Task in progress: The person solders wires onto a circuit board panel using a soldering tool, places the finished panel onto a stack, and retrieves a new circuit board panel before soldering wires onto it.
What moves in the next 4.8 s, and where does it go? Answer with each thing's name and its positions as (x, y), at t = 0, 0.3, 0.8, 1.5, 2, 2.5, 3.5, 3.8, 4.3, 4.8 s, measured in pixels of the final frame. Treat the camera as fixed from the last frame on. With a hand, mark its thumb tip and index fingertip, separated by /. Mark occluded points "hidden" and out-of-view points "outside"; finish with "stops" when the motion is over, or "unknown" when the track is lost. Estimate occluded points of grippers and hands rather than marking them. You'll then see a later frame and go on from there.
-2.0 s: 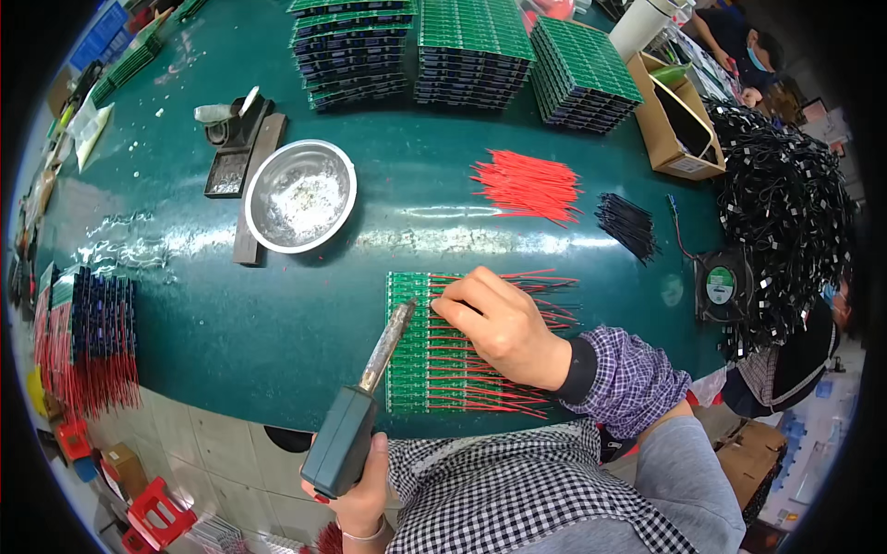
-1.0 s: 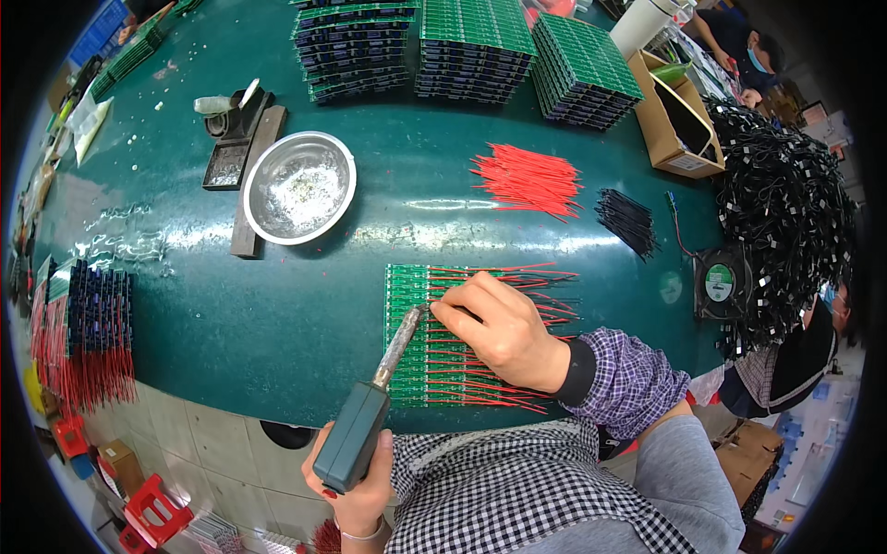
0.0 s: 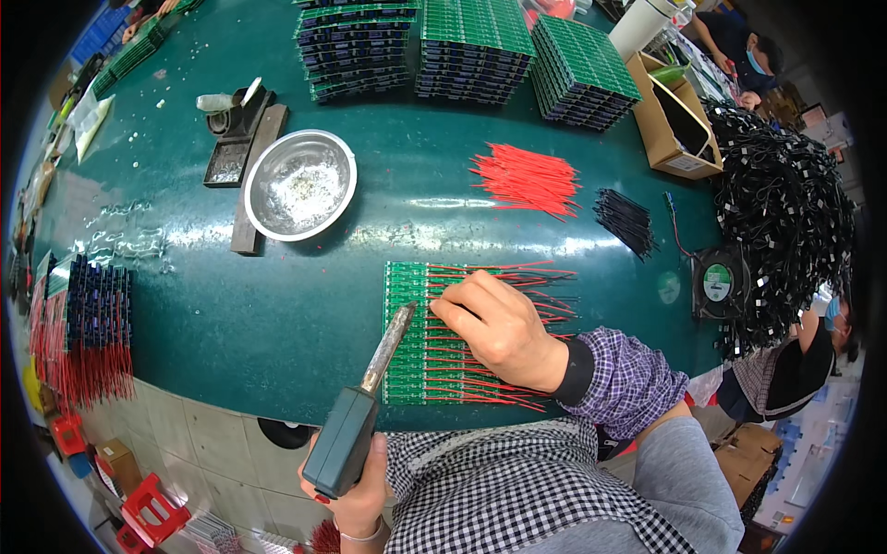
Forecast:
teal soldering gun: (351, 414) (350, 416) (338, 389) (375, 397) (316, 435) (392, 454) (345, 419) (346, 426) (358, 426) (353, 435)
left hand: (377, 440)/(352, 429) (375, 439)/(348, 428) (388, 408)/(346, 373) (432, 425)/(385, 381) (387, 437)/(330, 411) (435, 444)/(411, 422) (375, 446)/(335, 419) (367, 449)/(341, 429) (378, 443)/(358, 433) (376, 449)/(358, 440)
right hand: (456, 326)/(445, 305) (456, 336)/(446, 313) (468, 393)/(452, 372) (498, 421)/(483, 416) (508, 390)/(505, 375) (514, 368)/(504, 350) (457, 327)/(444, 311) (461, 328)/(442, 312) (454, 334)/(440, 313) (453, 337)/(442, 315)

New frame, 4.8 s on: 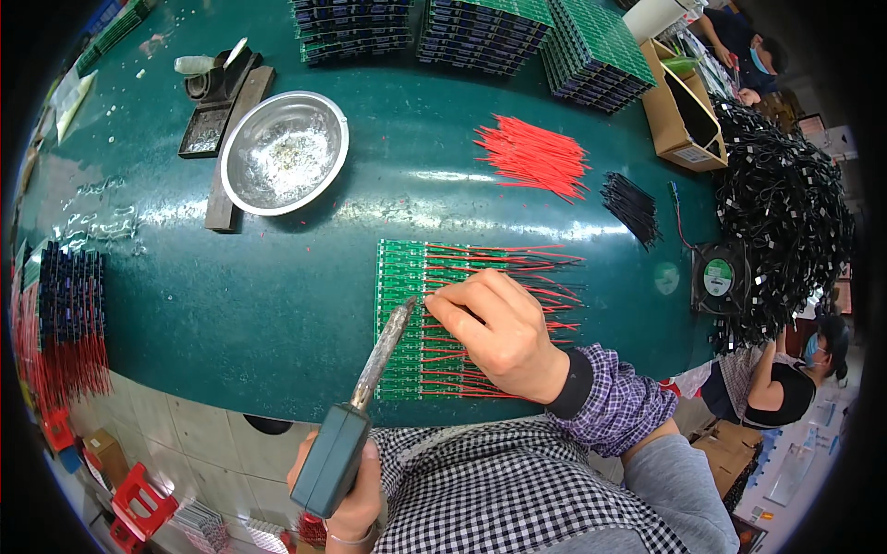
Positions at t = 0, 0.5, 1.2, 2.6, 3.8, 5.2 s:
teal soldering gun: (341, 431) (350, 419) (180, 458) (345, 428) (336, 440) (335, 448)
left hand: (366, 446)/(347, 436) (368, 440)/(349, 430) (231, 458)/(178, 437) (370, 449)/(347, 439) (363, 456)/(341, 448) (363, 462)/(340, 453)
right hand: (451, 325)/(440, 301) (451, 324)/(439, 299) (451, 323)/(442, 299) (453, 335)/(442, 311) (454, 347)/(443, 324) (450, 348)/(443, 326)

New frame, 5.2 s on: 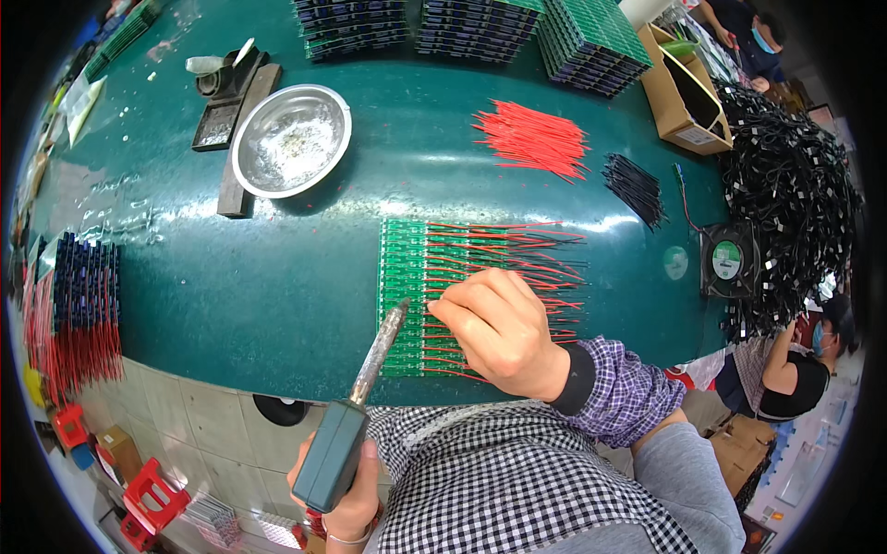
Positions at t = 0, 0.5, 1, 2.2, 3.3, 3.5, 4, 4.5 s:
teal soldering gun: (340, 428) (350, 428) (337, 434) (252, 381) (314, 430) (331, 430) (355, 430) (353, 432)
left hand: (367, 443)/(344, 434) (371, 443)/(353, 436) (364, 444)/(344, 438) (295, 397)/(270, 371) (355, 448)/(314, 420) (366, 453)/(328, 434) (384, 448)/(360, 442) (382, 449)/(362, 444)
right hand: (452, 325)/(443, 303) (452, 330)/(442, 306) (452, 330)/(443, 307) (620, 196)/(626, 191) (471, 332)/(469, 325) (459, 331)/(451, 321) stops

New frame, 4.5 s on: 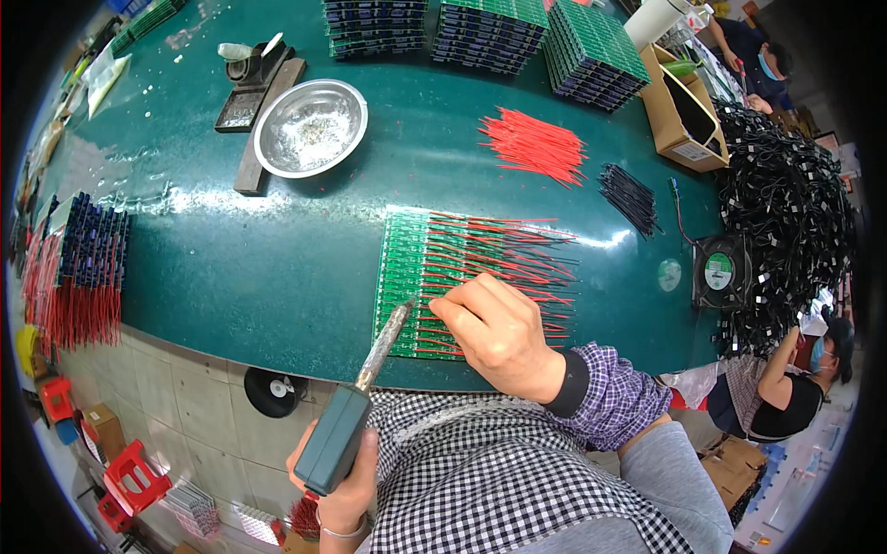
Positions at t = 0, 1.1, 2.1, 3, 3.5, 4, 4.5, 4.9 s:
teal soldering gun: (342, 413) (344, 420) (322, 414) (309, 405) (321, 409) (310, 419) (333, 426) (342, 426)
left hand: (369, 432)/(350, 426) (368, 440)/(349, 430) (342, 429)/(318, 415) (340, 416)/(321, 405) (345, 428)/(316, 410) (338, 441)/(306, 422) (366, 448)/(336, 440) (363, 444)/(343, 436)
right hand: (456, 317)/(441, 303) (447, 325)/(436, 311) (511, 298)/(510, 281) (631, 214)/(633, 207) (612, 227)/(607, 223) (550, 252)/(539, 237) (450, 338)/(435, 325) (449, 342)/(434, 326)

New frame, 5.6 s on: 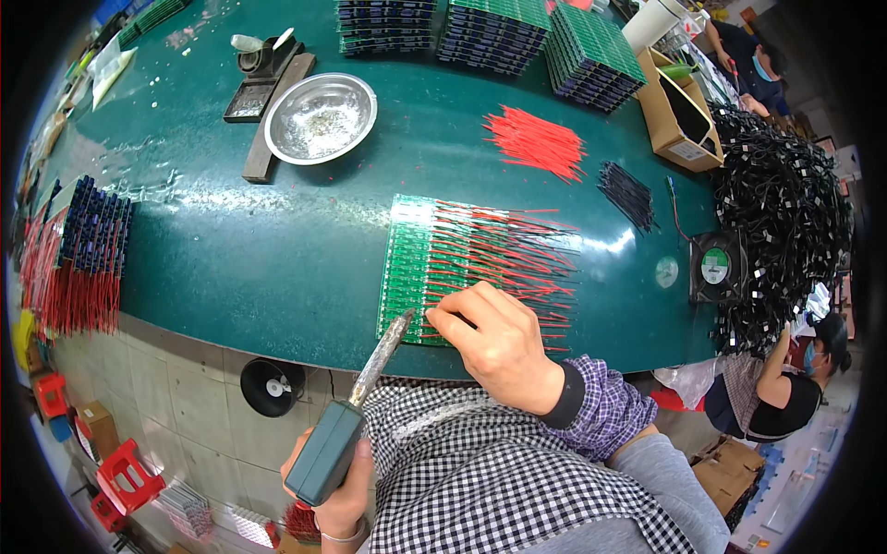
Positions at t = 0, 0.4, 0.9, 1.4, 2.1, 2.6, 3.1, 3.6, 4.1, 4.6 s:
right hand: (452, 334)/(440, 314) (453, 337)/(441, 314) (455, 339)/(440, 323) (456, 339)/(442, 324) (453, 346)/(439, 331) stops

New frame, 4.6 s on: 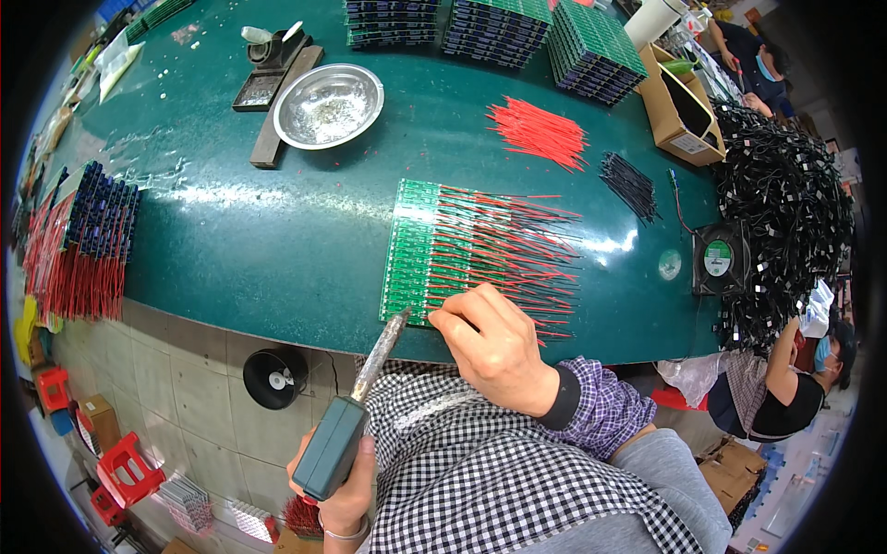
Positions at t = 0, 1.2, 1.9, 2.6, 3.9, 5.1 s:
teal soldering gun: (340, 422) (341, 433) (282, 336) (216, 279) (214, 444) (223, 318)
green circuit board panel with wires: (445, 255) (445, 255) (445, 255) (462, 265) (76, 180) (51, 173)
left hand: (366, 439)/(344, 429) (366, 452)/(348, 443) (321, 361)/(287, 346) (256, 298)/(240, 292) (254, 445)/(242, 436) (279, 321)/(260, 315)
right hand: (451, 327)/(440, 317) (446, 334)/(439, 325) (467, 325)/(462, 312) (459, 219)/(461, 193) (102, 186)/(123, 154) (544, 61)/(562, 28)

